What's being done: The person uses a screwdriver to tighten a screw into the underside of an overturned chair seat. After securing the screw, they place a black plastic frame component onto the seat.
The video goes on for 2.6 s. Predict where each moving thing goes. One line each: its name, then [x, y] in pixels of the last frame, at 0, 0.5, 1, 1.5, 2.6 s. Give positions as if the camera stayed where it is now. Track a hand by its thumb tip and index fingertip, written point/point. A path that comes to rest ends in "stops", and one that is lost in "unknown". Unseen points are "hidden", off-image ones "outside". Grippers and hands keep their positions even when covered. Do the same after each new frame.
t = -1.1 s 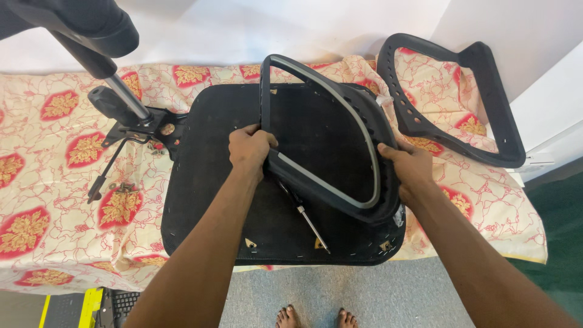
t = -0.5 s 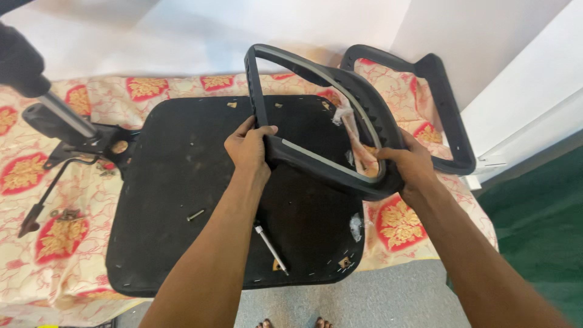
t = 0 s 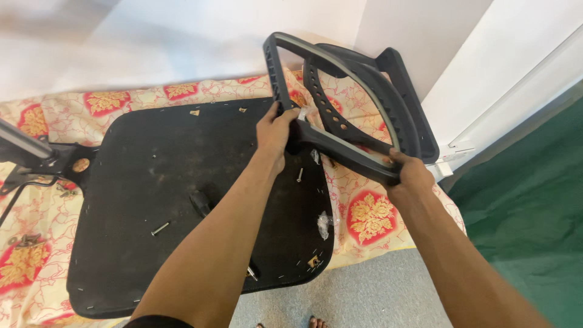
black plastic armrest frame with gray trim: [341, 109] [373, 113] [378, 109] [373, 124] [373, 124]
left hand: [297, 108]/[281, 99] [347, 142]/[325, 116] [291, 171]/[277, 142] [223, 191]/[203, 168] [204, 195]/[198, 206]
right hand: [394, 152]/[397, 155] [414, 154]/[414, 157] [403, 158]/[442, 155] [311, 165]/[323, 139] [273, 192]/[277, 183]

